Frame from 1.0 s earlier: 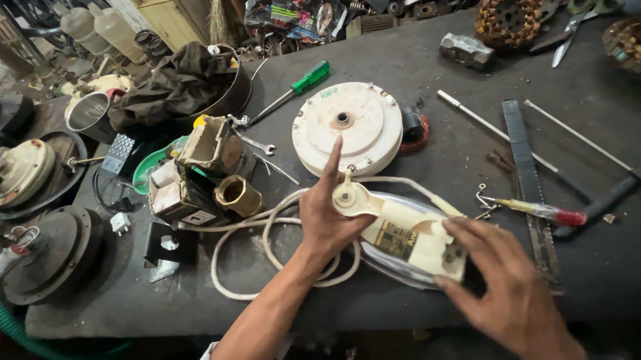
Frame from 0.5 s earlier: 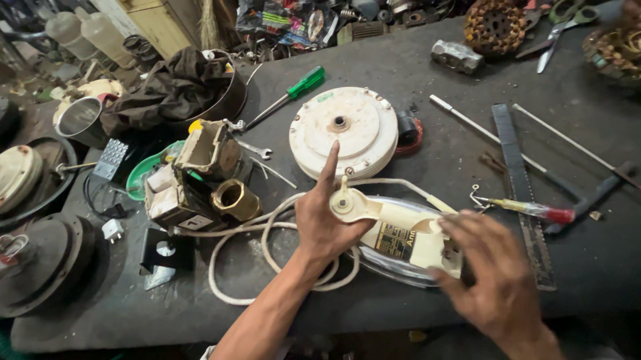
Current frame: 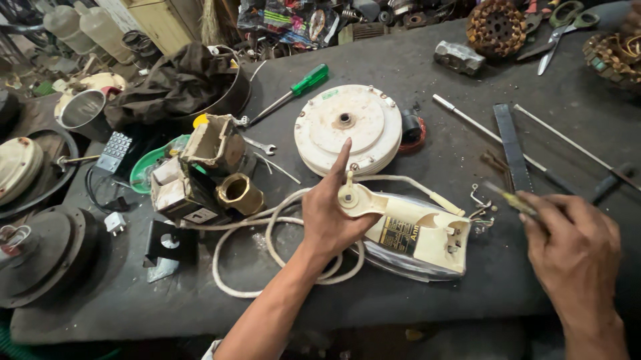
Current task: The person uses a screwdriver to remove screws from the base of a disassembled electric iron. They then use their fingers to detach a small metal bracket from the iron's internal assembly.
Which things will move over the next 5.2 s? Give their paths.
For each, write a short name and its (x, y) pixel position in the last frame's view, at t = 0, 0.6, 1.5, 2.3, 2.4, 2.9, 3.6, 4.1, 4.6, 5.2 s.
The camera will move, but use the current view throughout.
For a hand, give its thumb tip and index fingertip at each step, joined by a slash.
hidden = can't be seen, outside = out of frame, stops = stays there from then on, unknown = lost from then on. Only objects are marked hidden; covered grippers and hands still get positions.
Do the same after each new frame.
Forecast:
yellow tester screwdriver with red cap: (521, 204) (427, 277) (423, 279) (442, 265) (439, 261) (432, 253) (434, 248) (451, 249) (457, 258) (449, 270)
left hand: (381, 210)/(345, 137) (377, 224)/(377, 154) (377, 224)/(378, 159) (387, 213)/(363, 146) (387, 215)/(364, 147) (389, 218)/(368, 149) stops
right hand: (523, 217)/(525, 193) (442, 311)/(432, 286) (433, 300)/(422, 281) (456, 296)/(446, 276) (452, 289)/(444, 271) (458, 290)/(444, 267) (460, 281)/(443, 258) (471, 266)/(457, 248) (464, 280)/(456, 250) (436, 272)/(435, 244)

